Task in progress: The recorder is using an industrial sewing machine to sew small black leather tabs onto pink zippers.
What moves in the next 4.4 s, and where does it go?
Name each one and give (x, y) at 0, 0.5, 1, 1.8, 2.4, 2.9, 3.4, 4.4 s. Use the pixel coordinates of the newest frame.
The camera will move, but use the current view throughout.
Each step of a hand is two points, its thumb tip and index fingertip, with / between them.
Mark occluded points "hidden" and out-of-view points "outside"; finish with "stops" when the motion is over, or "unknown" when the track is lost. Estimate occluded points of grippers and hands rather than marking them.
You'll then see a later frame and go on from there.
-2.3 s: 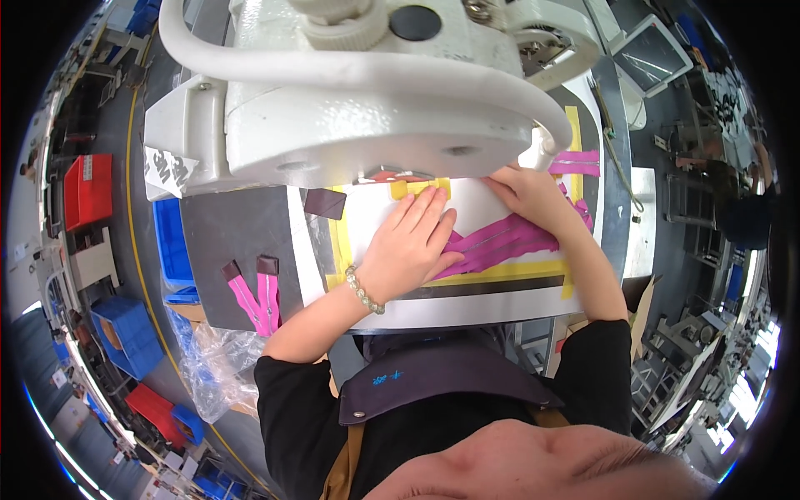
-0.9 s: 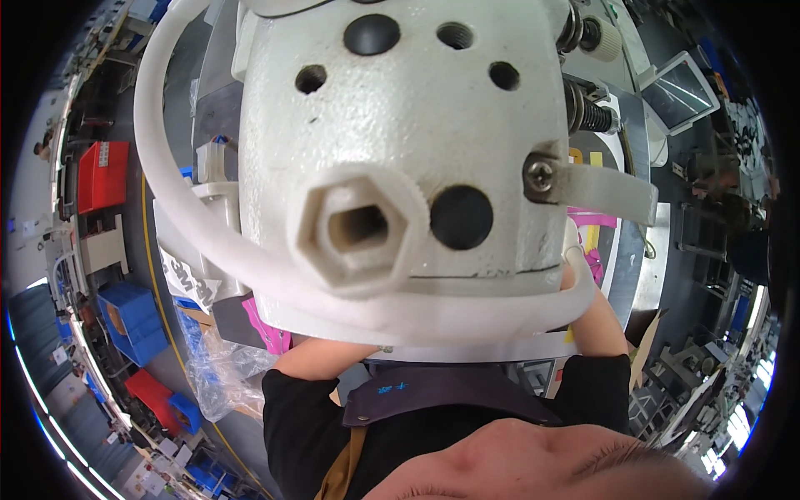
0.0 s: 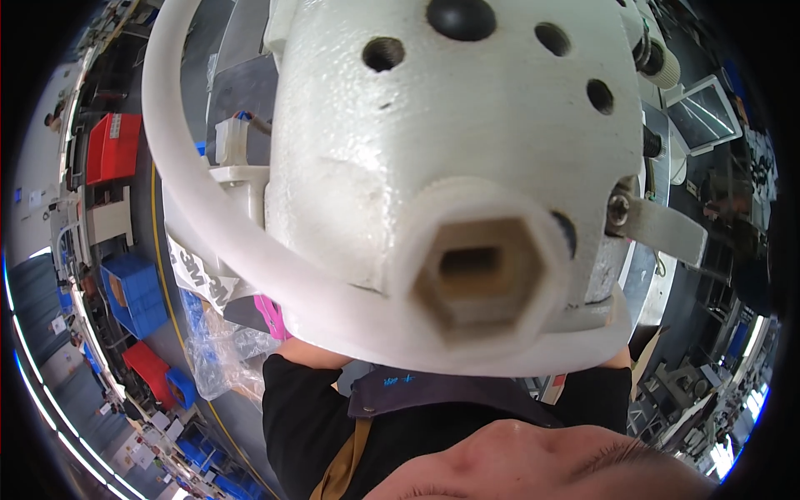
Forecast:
right hand: (457, 244)/(444, 218) (601, 255)/(594, 232) (518, 258)/(507, 228) (521, 239)/(505, 213) (518, 241)/(498, 220) (519, 239)/(500, 213) (472, 214)/(468, 190) (480, 238)/(473, 210)

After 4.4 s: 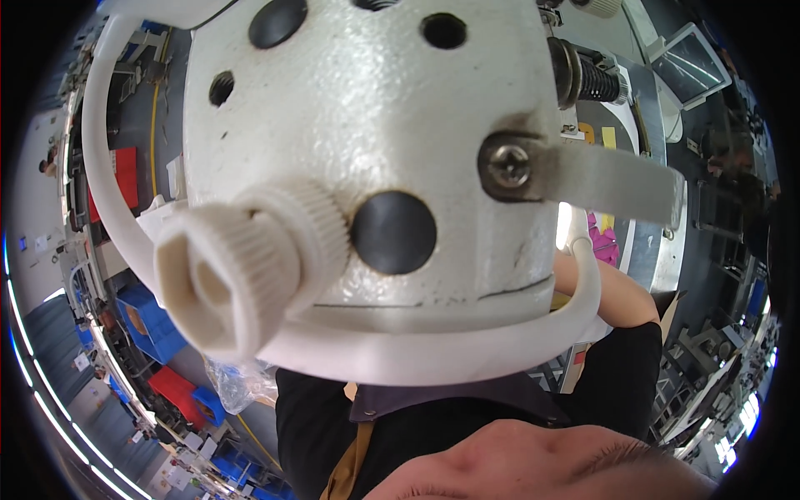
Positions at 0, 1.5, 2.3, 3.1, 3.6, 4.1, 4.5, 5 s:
pink zipper: hidden hidden hidden hidden (618, 191) (625, 194) (573, 198) (549, 198)
left hand: (500, 316)/(504, 266) (472, 265)/(478, 241) (452, 307)/(459, 285) (424, 230)/(430, 207) (412, 235)/(423, 212) (415, 230)/(435, 208) (414, 227)/(433, 206) (418, 221)/(440, 205)
right hand: (467, 224)/(455, 198) (451, 195)/(400, 158) (506, 232)/(478, 208) (499, 226)/(487, 206) (496, 229)/(478, 198) (497, 226)/(481, 214) (490, 225)/(479, 213) (469, 228)/(458, 205)

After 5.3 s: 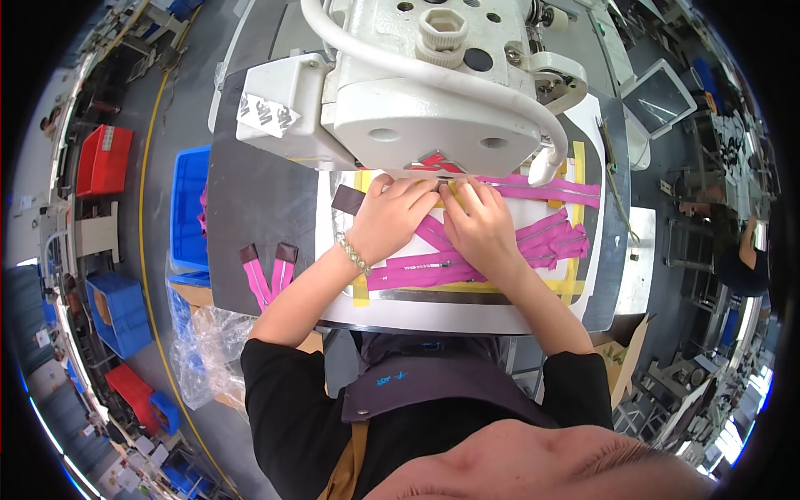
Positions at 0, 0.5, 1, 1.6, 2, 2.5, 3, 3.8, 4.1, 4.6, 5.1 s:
pink zipper: (522, 186) (521, 187) (524, 186) (523, 187) (523, 187) (523, 186) (523, 184) (524, 180) (520, 179) (523, 168) (523, 168)
left hand: (419, 207)/(432, 196) (422, 210)/(430, 190) (418, 214)/(429, 189) (417, 212)/(424, 184) (418, 209)/(423, 179) (418, 207)/(430, 181) (413, 203)/(429, 182) (407, 201)/(426, 178) (411, 202)/(426, 178) (395, 193)/(401, 171) (403, 177)/(411, 152)

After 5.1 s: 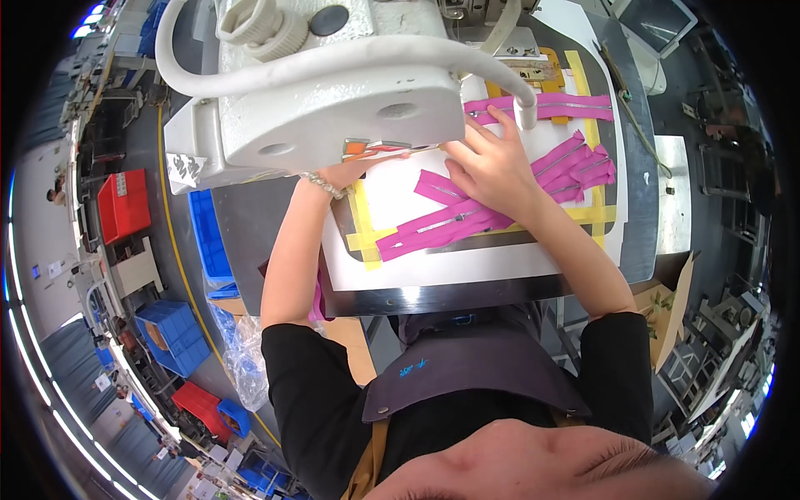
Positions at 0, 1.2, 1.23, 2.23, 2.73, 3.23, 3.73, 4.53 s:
pink zipper: (510, 109) (510, 109) (510, 109) (587, 130) (573, 127) (505, 147) (508, 146) (592, 168)
small black leather tab: hidden hidden hidden hidden hidden (436, 152) (437, 151) (580, 176)
pink zipper with black tab: (298, 279) (298, 279) (298, 279) (298, 279) (298, 279) (298, 279) (298, 279) (326, 265)
left hand: (400, 149)/(403, 122) (424, 186)/(398, 152) (425, 188)/(399, 156) (429, 184)/(399, 162) (429, 180)/(402, 161) (417, 169)/(406, 166) (411, 165)/(407, 168) (449, 192)/(436, 188)
right hand: (454, 156)/(454, 145) (467, 179)/(460, 170) (468, 179)/(460, 170) (471, 139)/(471, 102) (488, 127)/(494, 103) (470, 132)/(469, 128) (455, 132)/(459, 122) (580, 190)/(594, 195)

